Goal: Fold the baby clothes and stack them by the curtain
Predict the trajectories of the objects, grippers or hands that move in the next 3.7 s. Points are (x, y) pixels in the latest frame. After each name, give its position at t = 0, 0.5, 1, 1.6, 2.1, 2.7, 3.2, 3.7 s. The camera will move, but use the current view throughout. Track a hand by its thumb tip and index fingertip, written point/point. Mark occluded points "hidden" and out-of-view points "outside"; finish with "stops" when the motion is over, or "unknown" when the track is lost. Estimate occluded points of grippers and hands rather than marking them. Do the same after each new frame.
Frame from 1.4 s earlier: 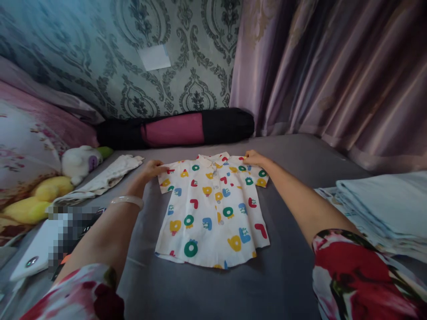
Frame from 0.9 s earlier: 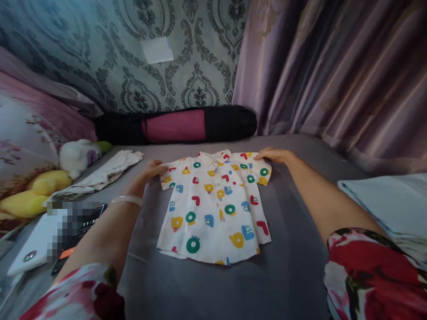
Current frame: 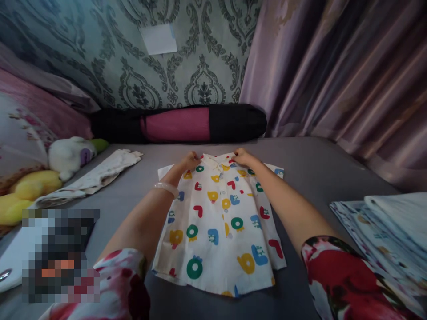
white baby shirt with colorful letters: (218, 218) (217, 207) (216, 205) (216, 197) (218, 205) (219, 205) (220, 198) (221, 198)
left hand: (200, 161)/(199, 161) (195, 157)/(192, 159) (170, 164)/(167, 166) (160, 203)/(155, 210) (177, 238)/(159, 256) (166, 244)/(152, 255) (181, 191)/(174, 183) (176, 192)/(181, 181)
right hand: (232, 159)/(232, 158) (236, 154)/(236, 154) (260, 158)/(264, 159) (269, 201)/(273, 209) (264, 232)/(274, 247) (282, 236)/(293, 246) (246, 197)/(244, 188) (236, 194)/(239, 180)

